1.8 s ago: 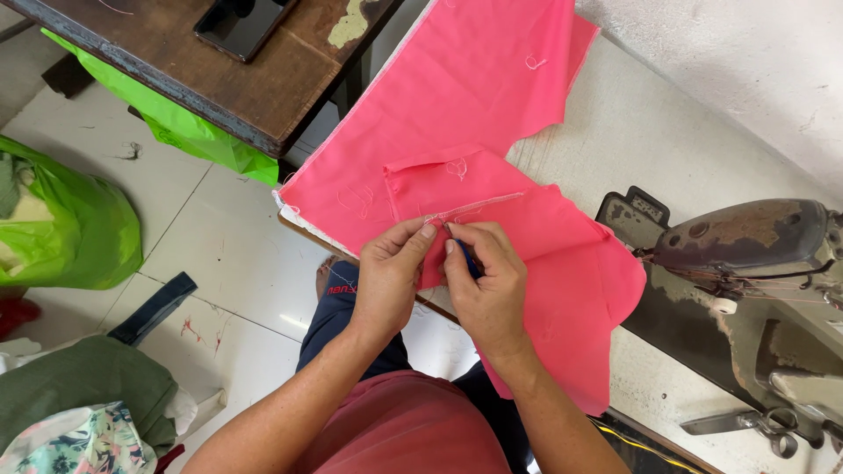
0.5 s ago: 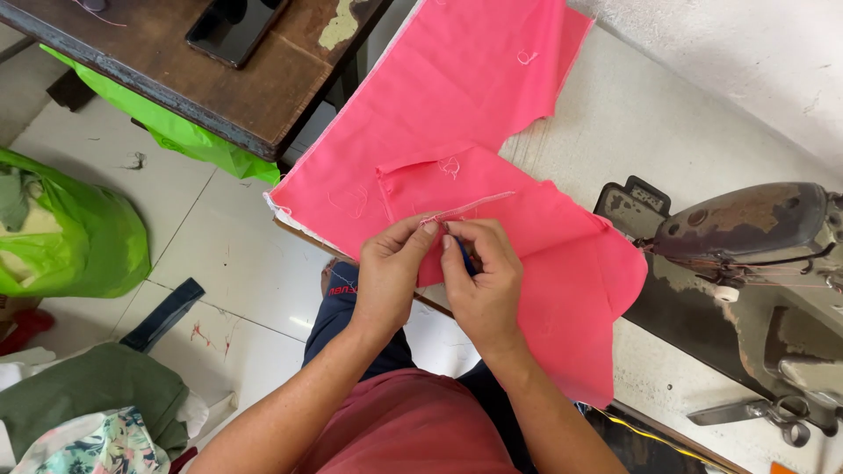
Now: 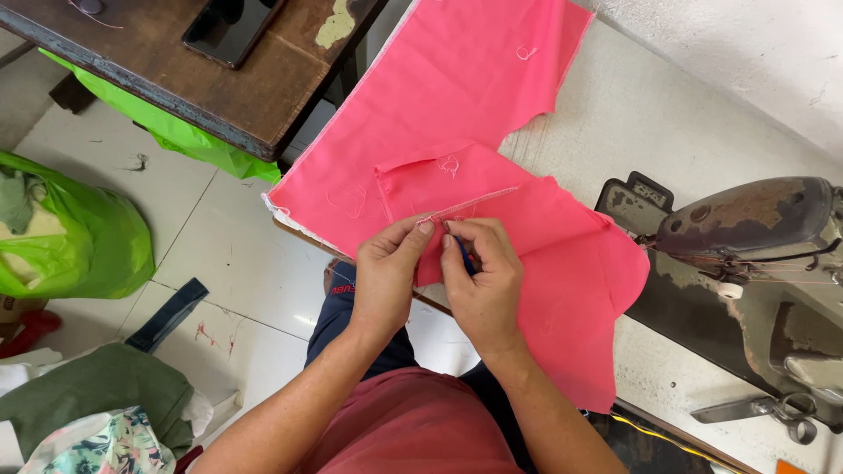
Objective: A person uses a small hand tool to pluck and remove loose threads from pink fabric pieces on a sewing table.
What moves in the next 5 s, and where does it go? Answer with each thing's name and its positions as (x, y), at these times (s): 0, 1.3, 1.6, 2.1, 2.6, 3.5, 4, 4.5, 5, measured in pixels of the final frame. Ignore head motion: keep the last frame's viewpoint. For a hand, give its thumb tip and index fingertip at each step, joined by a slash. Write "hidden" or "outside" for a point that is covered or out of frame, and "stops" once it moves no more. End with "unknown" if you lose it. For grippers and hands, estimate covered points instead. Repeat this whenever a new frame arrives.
pink fabric piece: (540, 254) (541, 251) (514, 271) (552, 269) (561, 275) (567, 276) (562, 295) (684, 418) (560, 317)
blue-handled seam ripper: (465, 254) (466, 253) (537, 224) (564, 273) (579, 293) (586, 309) (652, 330) outside (642, 295)
left hand: (431, 220)/(440, 211) (439, 238)/(451, 226) (435, 226)/(441, 223) (506, 247)/(525, 227) (529, 220)/(518, 242) (547, 246)/(543, 266) (528, 89)/(532, 95) (741, 228)/(681, 220) (577, 252)/(600, 233)
right hand: (450, 231)/(446, 224) (447, 239)/(450, 247) (515, 199)/(514, 212) (534, 245)/(520, 269) (549, 269)/(535, 281) (553, 285)/(552, 321) (624, 299)/(607, 312) outside (618, 260)/(600, 253)

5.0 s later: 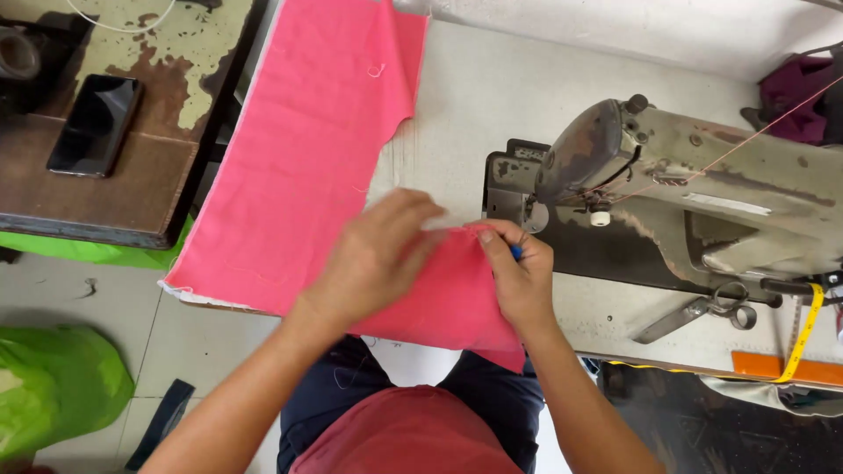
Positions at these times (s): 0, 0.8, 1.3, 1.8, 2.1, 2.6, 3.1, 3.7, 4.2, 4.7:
pink fabric piece: (454, 296) (477, 342) (514, 411) (534, 428) (525, 395) (514, 410) (578, 460) (561, 423) (558, 408) (557, 415)
blue-handled seam ripper: (515, 250) (536, 329) (594, 437) (589, 446) (585, 430) (581, 410) (669, 469) (622, 433) (636, 424) (621, 427)
left hand: (438, 234)/(446, 211) (463, 276)/(469, 295) (490, 343)/(488, 351) (563, 375)/(556, 415) (510, 387)/(521, 418) outside (545, 434)/(552, 439) (560, 404)/(568, 396) (535, 372)/(543, 386) (563, 387)/(553, 398)
right hand: (484, 227)/(468, 227) (505, 310)/(489, 317) (558, 401)/(547, 411) (533, 425)/(536, 414) (534, 374)/(545, 376) (562, 395)/(570, 415) (604, 441)/(606, 432) (577, 404)/(573, 402) (596, 392)/(590, 391) (579, 396)/(575, 394)

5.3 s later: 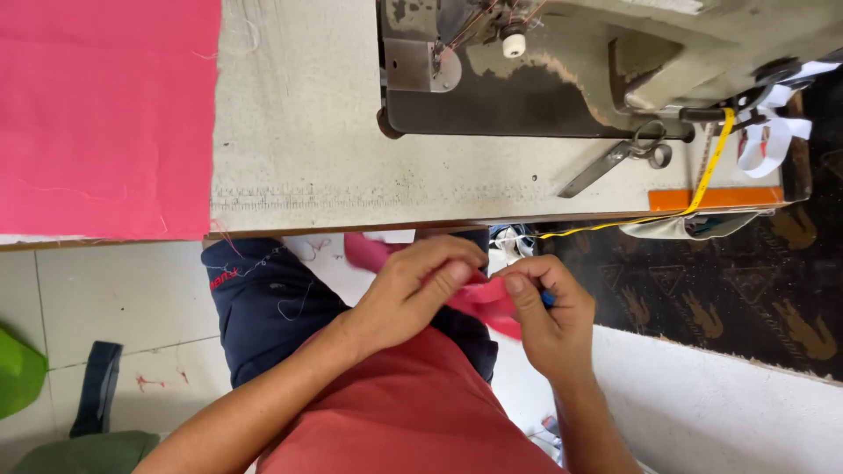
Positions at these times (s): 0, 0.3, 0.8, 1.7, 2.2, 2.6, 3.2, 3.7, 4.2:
pink fabric piece: (477, 296) (478, 287) (467, 277) (460, 284) (432, 285) (376, 215) (274, 161) (287, 153) (297, 155)
blue-handled seam ripper: (547, 298) (539, 279) (520, 277) (500, 270) (513, 247) (519, 86) outside (333, 2) (336, 23)
left hand: (468, 264)/(480, 269) (476, 279)/(480, 282) (457, 261)/(464, 263) (458, 270)/(462, 282) (312, 260)/(341, 243) (233, 218)/(245, 205) outside (219, 1)/outside (252, 12)/(258, 12)
right hand: (517, 274)/(504, 280) (509, 268)/(500, 262) (482, 277)/(476, 276) (469, 277)/(466, 281) (472, 235)/(472, 251) (462, 73)/(448, 73) outside (289, 27)/(293, 22) (286, 32)/(283, 31)

